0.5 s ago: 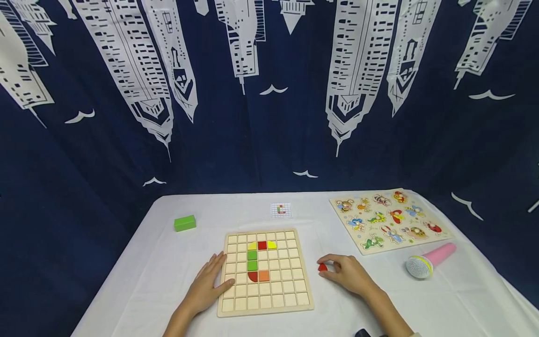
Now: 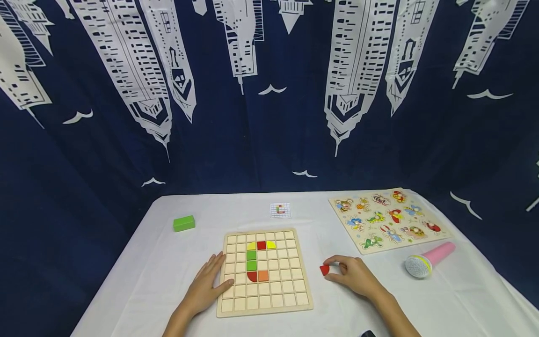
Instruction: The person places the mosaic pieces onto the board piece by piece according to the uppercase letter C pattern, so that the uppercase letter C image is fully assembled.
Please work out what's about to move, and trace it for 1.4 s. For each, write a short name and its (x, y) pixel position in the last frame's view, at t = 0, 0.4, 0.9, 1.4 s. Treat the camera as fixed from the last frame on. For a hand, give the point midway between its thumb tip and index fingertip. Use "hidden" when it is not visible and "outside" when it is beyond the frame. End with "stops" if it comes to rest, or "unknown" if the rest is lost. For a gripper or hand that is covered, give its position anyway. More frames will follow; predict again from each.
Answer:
red quarter-circle mosaic piece: (324, 270) (324, 269) (300, 268) (275, 274)
right hand: (330, 271) (328, 270) (303, 270) (278, 276)

